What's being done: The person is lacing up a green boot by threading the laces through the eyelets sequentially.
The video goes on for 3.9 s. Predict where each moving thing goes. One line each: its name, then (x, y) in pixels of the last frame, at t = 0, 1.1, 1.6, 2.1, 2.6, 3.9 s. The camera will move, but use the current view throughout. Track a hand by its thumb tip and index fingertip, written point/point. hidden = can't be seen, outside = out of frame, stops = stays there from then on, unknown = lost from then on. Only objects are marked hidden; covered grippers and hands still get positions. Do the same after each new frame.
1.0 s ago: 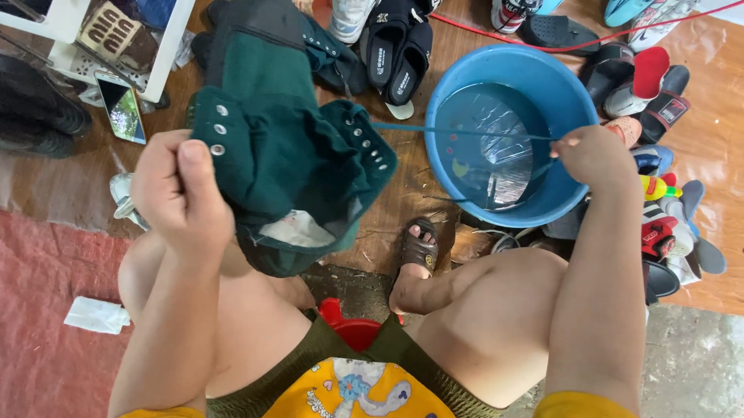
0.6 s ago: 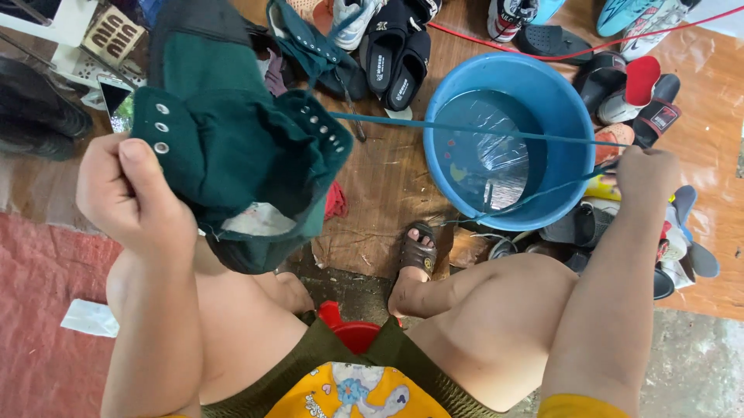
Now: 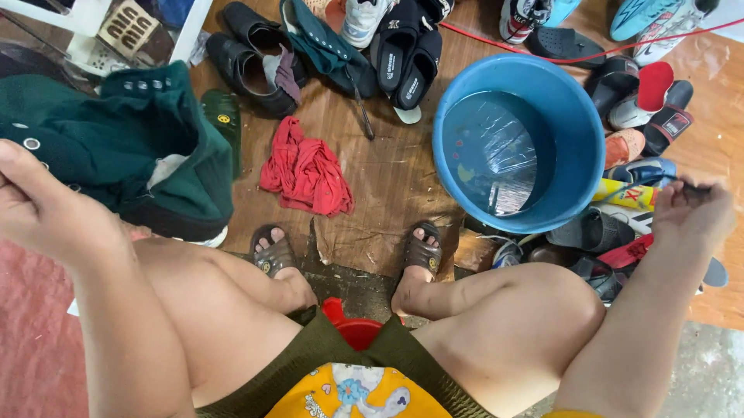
green canvas boot: (116, 151) (285, 165) (306, 147) (331, 147) (369, 147) (356, 173)
dark green shoelace: (660, 183) hidden (285, 128) stops
small dark cleaning brush: (363, 113) hidden (352, 82) (359, 79) (489, 152) (364, 123)
left hand: outside/(39, 193) (237, 153)/(242, 164) (270, 153)/(264, 156) (301, 148)/(297, 150) (330, 145)/(329, 149) (331, 130)/(340, 151)
right hand: (704, 188)/(697, 187) (345, 99)/(354, 103) (348, 129)/(347, 124) (368, 115)/(365, 112) (505, 168)/(499, 168) (344, 207)/(381, 178)

